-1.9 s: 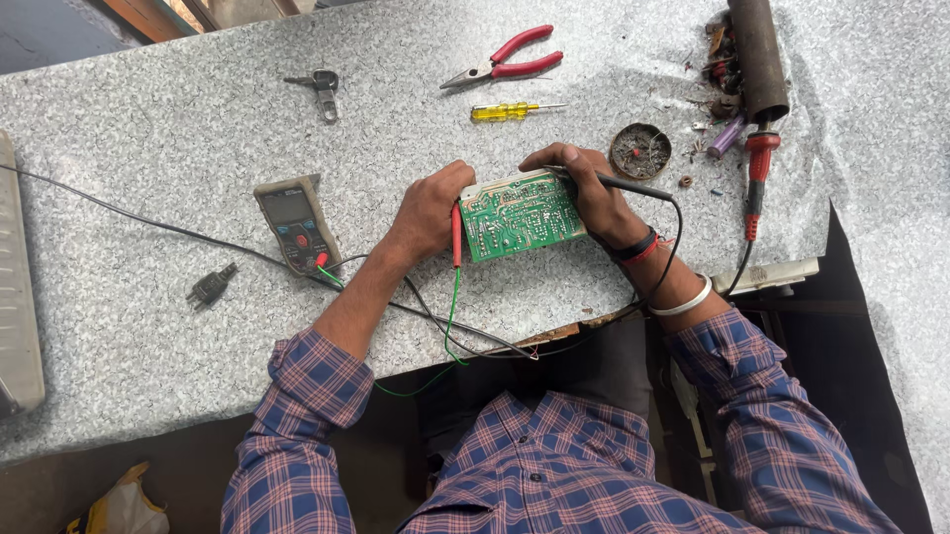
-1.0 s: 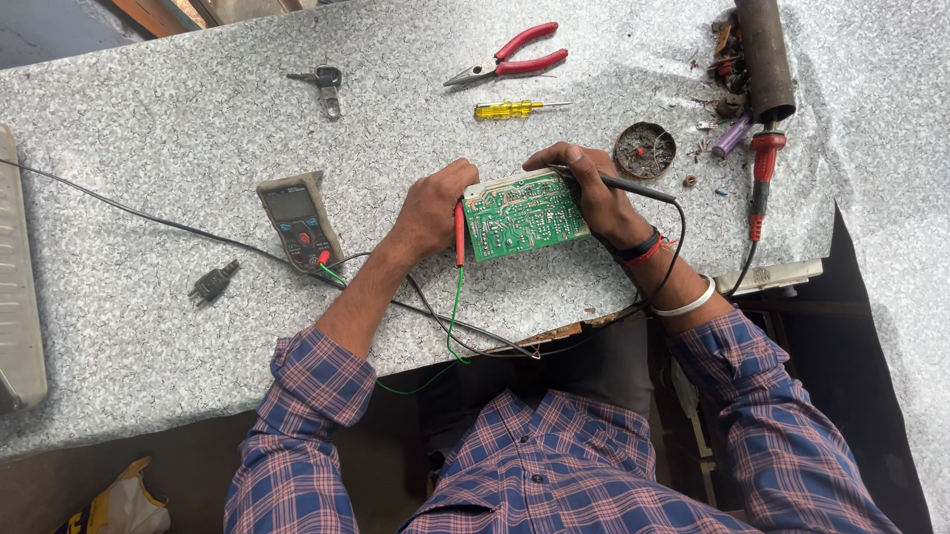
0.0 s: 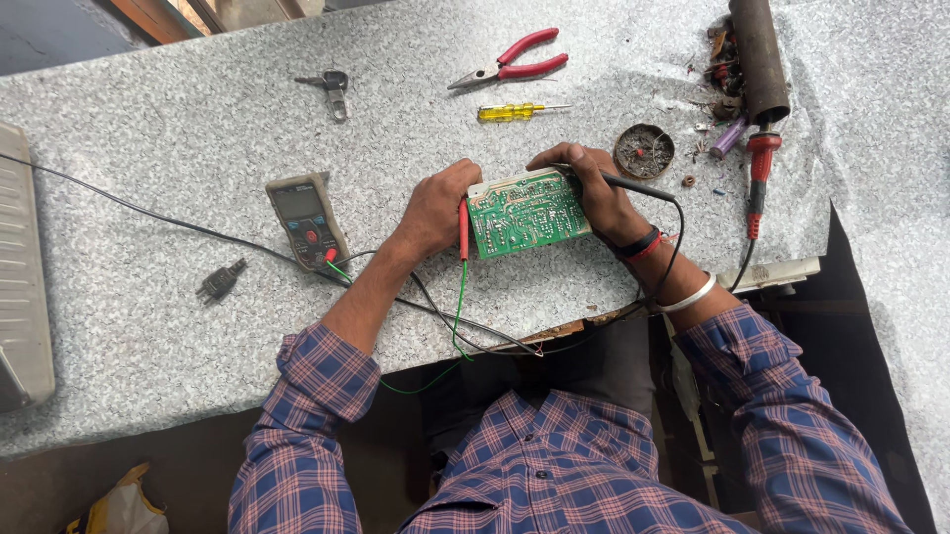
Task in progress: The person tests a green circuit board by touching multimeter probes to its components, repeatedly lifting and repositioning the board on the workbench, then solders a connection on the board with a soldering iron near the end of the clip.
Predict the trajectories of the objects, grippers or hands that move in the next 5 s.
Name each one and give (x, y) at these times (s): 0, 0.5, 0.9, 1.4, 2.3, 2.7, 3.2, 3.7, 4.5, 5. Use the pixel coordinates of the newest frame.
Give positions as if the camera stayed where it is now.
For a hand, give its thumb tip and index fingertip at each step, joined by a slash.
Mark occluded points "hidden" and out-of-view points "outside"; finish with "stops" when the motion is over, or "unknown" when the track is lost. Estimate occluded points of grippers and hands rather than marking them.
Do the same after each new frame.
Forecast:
green circuit board with metal heatsink: (528, 212) (531, 211) (531, 208) (525, 209) (521, 207) (544, 199) (513, 209) stops
red multimeter probe with green lead: (463, 230) (465, 230) (465, 228) (450, 225) (442, 217) (435, 199) (378, 161) (409, 169) stops
black multimeter probe: (634, 185) (636, 188) (636, 185) (631, 189) (628, 186) (651, 180) (620, 191) stops
left hand: (487, 197)/(473, 192) (489, 197)/(473, 192) (490, 196)/(473, 192) (472, 198)/(481, 176) (457, 200)/(450, 170) (472, 179)/(458, 170) (389, 148)/(416, 177) (445, 160)/(435, 175) (457, 170)/(457, 181) (451, 164)/(452, 176)
right hand: (576, 147)/(537, 168) (578, 144)/(539, 167) (578, 144)/(539, 165) (571, 146)/(537, 167) (569, 140)/(532, 163) (597, 148)/(557, 154) (557, 149)/(525, 167) stops

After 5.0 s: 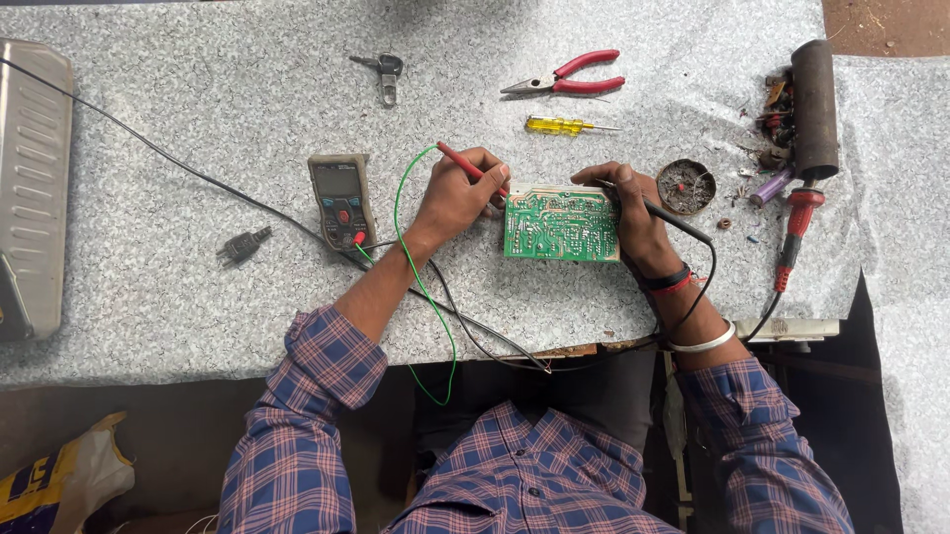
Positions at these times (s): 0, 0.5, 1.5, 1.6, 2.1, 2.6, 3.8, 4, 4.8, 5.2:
red multimeter probe with green lead: (471, 169) (472, 167) (461, 168) (464, 167) (487, 161) (488, 158) (472, 189) (466, 181) (468, 162) (476, 167)
black multimeter probe: (675, 223) (674, 227) (626, 261) (628, 258) (654, 230) stops
left hand: (506, 170)/(504, 181) (507, 164)/(506, 177) (500, 157)/(500, 165) (503, 157)/(502, 164) (527, 161)/(522, 172) (526, 169)/(524, 181) (527, 178)/(522, 198) (504, 157)/(521, 198) (486, 147)/(491, 186) (502, 147)/(506, 184)
right hand: (624, 166)/(578, 183) (622, 173)/(583, 182) (601, 208)/(599, 197) (603, 202)/(602, 195) (615, 171)/(612, 179) stops

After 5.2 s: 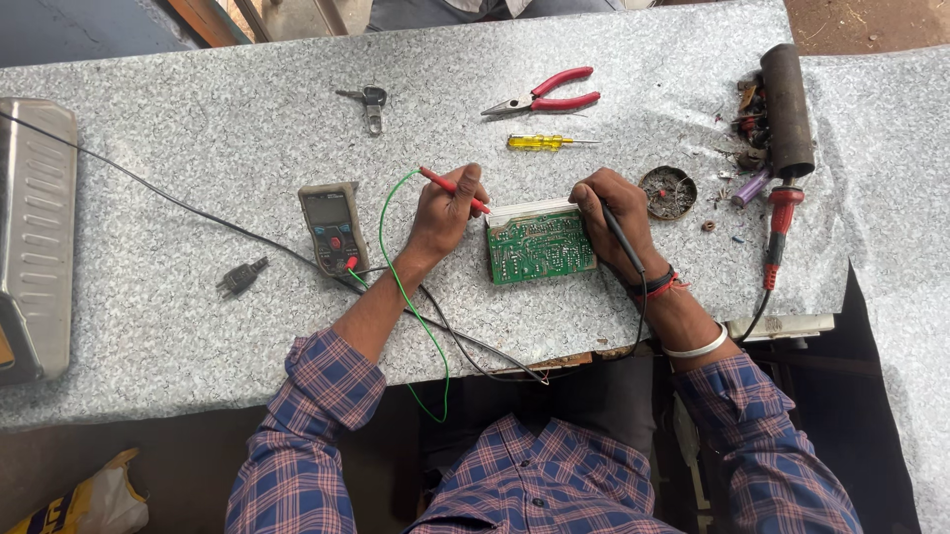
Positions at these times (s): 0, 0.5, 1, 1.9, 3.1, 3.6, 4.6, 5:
green circuit board with metal heatsink: (539, 242) (543, 240) (542, 240) (551, 210) (556, 208) (548, 216) (543, 236) (551, 237)
red multimeter probe with green lead: (453, 188) (460, 194) (459, 194) (453, 200) (457, 201) (457, 212) (464, 198) (464, 193)
black multimeter probe: (620, 237) (625, 236) (624, 235) (625, 253) (629, 255) (623, 262) (624, 245) (633, 241)
left hand: (475, 169)/(484, 202) (489, 178)/(494, 207) (487, 177)/(492, 205) (487, 176)/(489, 191) (495, 180)/(492, 193) (492, 188)/(490, 199) (498, 179)/(492, 202) (500, 171)/(493, 194)
right hand: (577, 186)/(578, 196) (580, 186)/(582, 196) (579, 185)/(581, 196) (597, 187)/(604, 193) (598, 191)/(607, 199) (592, 201)/(600, 206) (589, 189)/(595, 193) (592, 193)/(598, 193)

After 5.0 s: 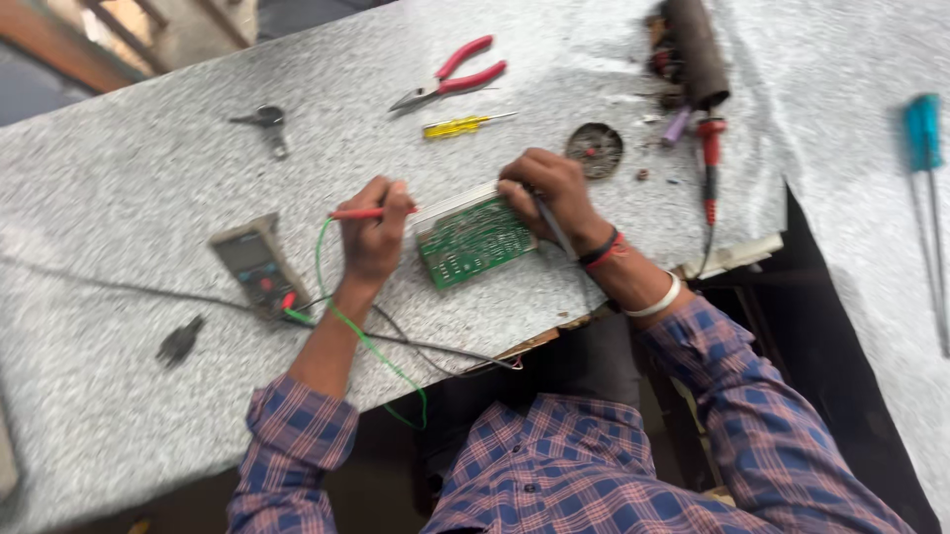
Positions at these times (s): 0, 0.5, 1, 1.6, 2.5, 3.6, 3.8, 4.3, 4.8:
green circuit board with metal heatsink: (473, 237) (466, 238) (458, 241) (455, 240) (457, 191) (466, 199) (457, 208) (456, 215) (455, 219)
red multimeter probe with green lead: (370, 214) (366, 213) (357, 217) (351, 217) (361, 220) (346, 230) (340, 229) (334, 223) (332, 227)
black multimeter probe: (554, 225) (538, 230) (559, 216) (522, 235) (523, 231) (538, 235) (531, 241) (528, 247) (527, 251)
left hand: (401, 182)/(403, 206) (395, 186)/(395, 209) (383, 189)/(387, 213) (379, 186)/(376, 192) (383, 196)/(384, 195) (374, 190)/(384, 207) (364, 190)/(378, 213) (348, 203)/(377, 215) (336, 212)/(375, 217)
right hand: (500, 186)/(507, 183) (478, 228)/(479, 181) (511, 162)/(496, 132) (462, 230)/(464, 192) (463, 209)/(482, 179) (476, 218)/(489, 187) (470, 226)/(480, 194) (467, 233)/(476, 198) (464, 236)/(471, 200)

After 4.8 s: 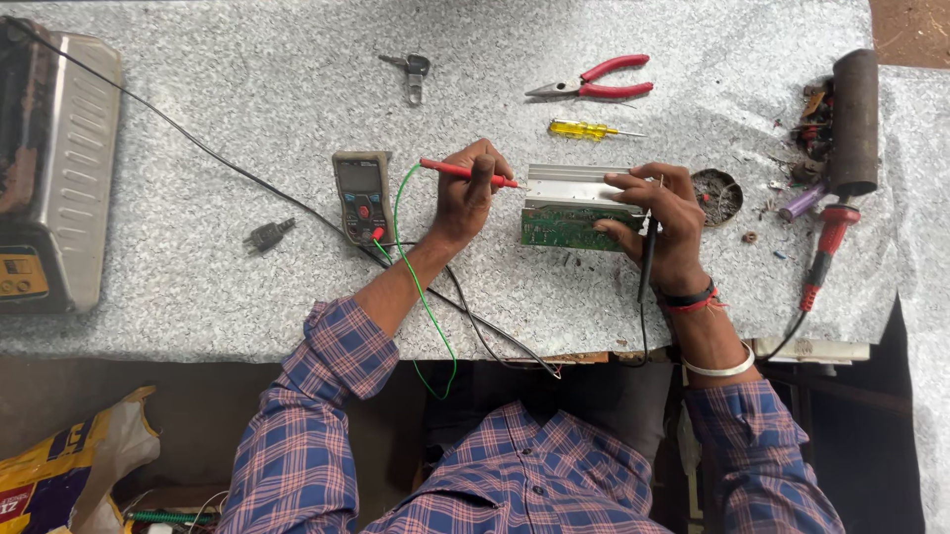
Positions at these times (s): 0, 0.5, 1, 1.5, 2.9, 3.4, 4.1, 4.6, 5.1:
green circuit board with metal heatsink: (585, 206) (581, 208) (581, 202) (592, 172) (591, 190) (589, 189) (591, 186) (584, 187) (580, 189)
left hand: (484, 160)/(503, 180) (486, 161)/(500, 180) (502, 145)/(503, 172) (502, 153)/(512, 156) (531, 171)/(526, 169) (530, 172)/(525, 168) (525, 164)/(525, 165) (502, 152)/(516, 162) (507, 157)/(518, 169)
right hand: (591, 224)/(611, 193) (587, 225)/(609, 193) (588, 219)/(610, 188) (589, 207)/(620, 188) (590, 228)/(620, 210) stops

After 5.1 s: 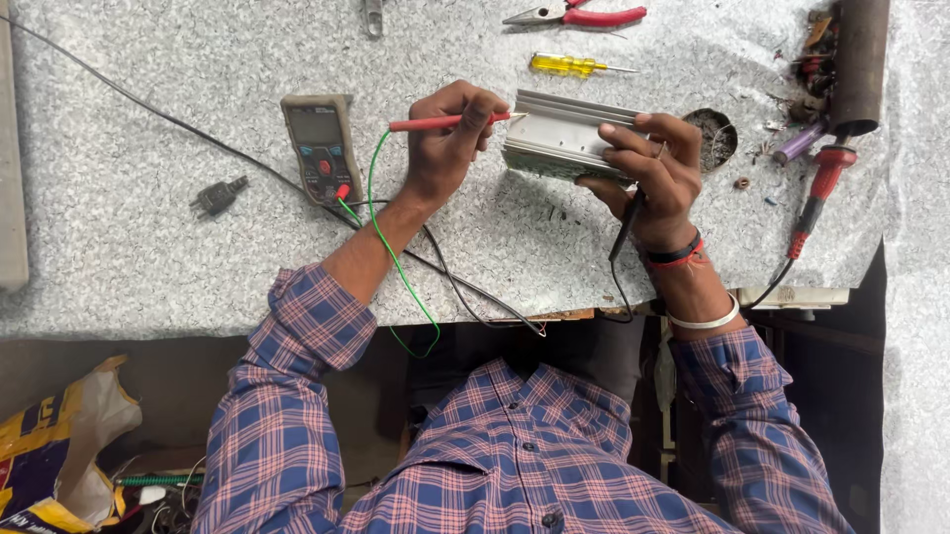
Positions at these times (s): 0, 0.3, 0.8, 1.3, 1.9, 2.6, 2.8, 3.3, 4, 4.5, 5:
green circuit board with metal heatsink: (572, 138) (576, 142) (582, 150) (582, 152) (588, 152) (593, 156) (595, 153) (582, 144) (589, 129) (578, 140) (581, 149)
red multimeter probe with green lead: (445, 122) (449, 124) (452, 126) (452, 125) (459, 125) (464, 126) (464, 125) (458, 127) (466, 131) (458, 134) (473, 120)
black multimeter probe: (626, 224) (634, 222) (648, 223) (648, 224) (654, 220) (658, 220) (659, 217) (645, 217) (632, 220) (621, 233) (645, 224)
left hand: (487, 102)/(500, 115) (493, 105)/(502, 118) (502, 106)/(507, 122) (503, 105)/(507, 125) (509, 104)/(510, 124) (517, 103)/(516, 124) (516, 101)/(517, 123) (507, 103)/(514, 118) (508, 114)/(508, 110) (502, 108)/(498, 121) (516, 122)/(519, 123)
right hand: (574, 182)/(611, 159) (577, 179)/(613, 153) (588, 180)/(622, 151) (588, 181)/(622, 151) (592, 175)/(621, 147) (597, 172)/(626, 144) (599, 171)/(629, 143) (589, 173)/(624, 145) (585, 175)/(626, 152) (577, 186)/(616, 173) (588, 180)/(621, 151)

